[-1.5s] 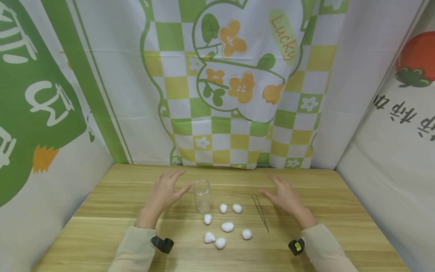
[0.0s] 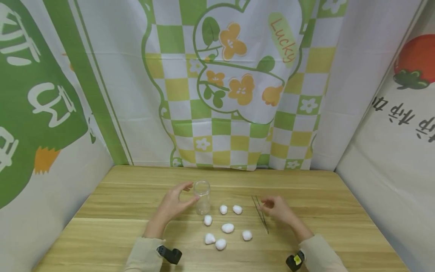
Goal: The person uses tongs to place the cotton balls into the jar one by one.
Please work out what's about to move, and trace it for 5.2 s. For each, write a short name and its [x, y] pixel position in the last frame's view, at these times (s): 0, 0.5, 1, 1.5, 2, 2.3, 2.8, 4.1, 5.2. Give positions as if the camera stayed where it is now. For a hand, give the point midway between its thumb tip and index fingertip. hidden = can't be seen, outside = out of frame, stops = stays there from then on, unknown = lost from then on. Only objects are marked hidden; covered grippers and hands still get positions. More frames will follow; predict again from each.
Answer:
left hand: [191, 189] [194, 189] [198, 189] [199, 188] [199, 188] [200, 189] [199, 189] [199, 189] [197, 186]
right hand: [253, 204] [254, 209] [255, 214] [254, 215] [255, 215] [256, 212] [257, 208] [251, 211] [250, 212]

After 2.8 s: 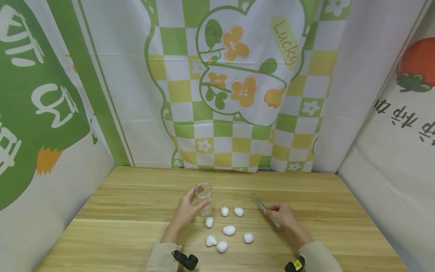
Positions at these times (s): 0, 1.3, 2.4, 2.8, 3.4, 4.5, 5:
metal tongs: [266, 211] [257, 214] [255, 214] [255, 215] [255, 215] [256, 208] [256, 206]
white cotton ball: [239, 212] [239, 212] [239, 212] [238, 212] [239, 212] [239, 204] [238, 200]
right hand: [259, 210] [252, 214] [251, 214] [250, 215] [250, 213] [251, 207] [251, 204]

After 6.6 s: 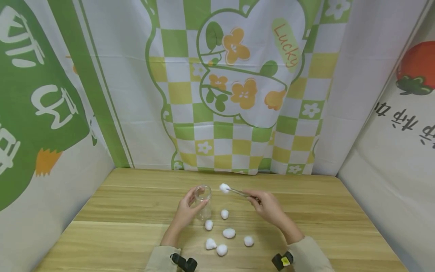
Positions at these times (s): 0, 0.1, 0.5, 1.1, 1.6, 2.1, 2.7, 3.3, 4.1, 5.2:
metal tongs: [242, 194] [241, 193] [234, 194] [226, 194] [223, 195] [224, 196] [226, 198] [231, 201] [236, 209] [238, 214]
white cotton ball: [224, 188] [223, 187] [216, 188] [208, 189] [205, 190] [207, 194] [201, 210] stops
right hand: [238, 194] [237, 193] [229, 193] [221, 194] [218, 194] [219, 195] [222, 197] [225, 200] [230, 207] [232, 212]

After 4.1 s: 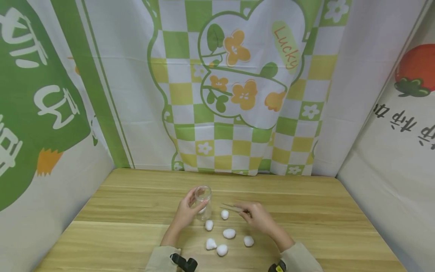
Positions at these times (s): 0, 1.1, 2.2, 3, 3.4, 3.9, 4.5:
right hand: [230, 207] [232, 212] [232, 216] [232, 216] [233, 215] [233, 213] [233, 211]

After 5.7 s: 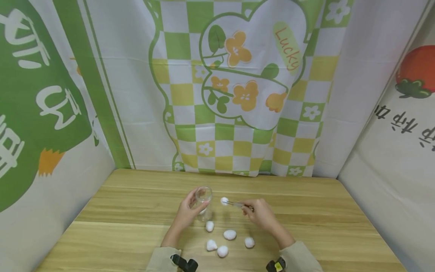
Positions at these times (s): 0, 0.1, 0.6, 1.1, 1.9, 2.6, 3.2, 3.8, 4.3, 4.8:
metal tongs: [239, 206] [239, 205] [239, 199] [237, 196] [230, 194] [224, 195] [222, 195] [222, 197] [225, 199] [227, 203]
white cotton ball: [224, 201] [224, 200] [224, 195] [221, 191] [214, 188] [208, 191] [206, 192] [208, 212] stops
right hand: [233, 203] [233, 203] [234, 199] [231, 195] [225, 192] [219, 194] [216, 195] [218, 197] [220, 198] [222, 202]

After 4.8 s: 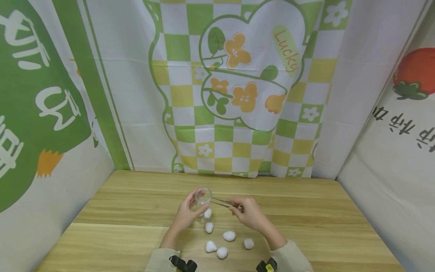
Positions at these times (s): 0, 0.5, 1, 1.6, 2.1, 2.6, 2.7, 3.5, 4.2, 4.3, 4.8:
metal tongs: [227, 204] [228, 210] [227, 214] [226, 219] [223, 221] [223, 222] [222, 222] [221, 225] [222, 222] stops
right hand: [221, 203] [224, 209] [224, 213] [222, 218] [221, 220] [221, 220] [221, 220] [219, 224] [220, 220] stops

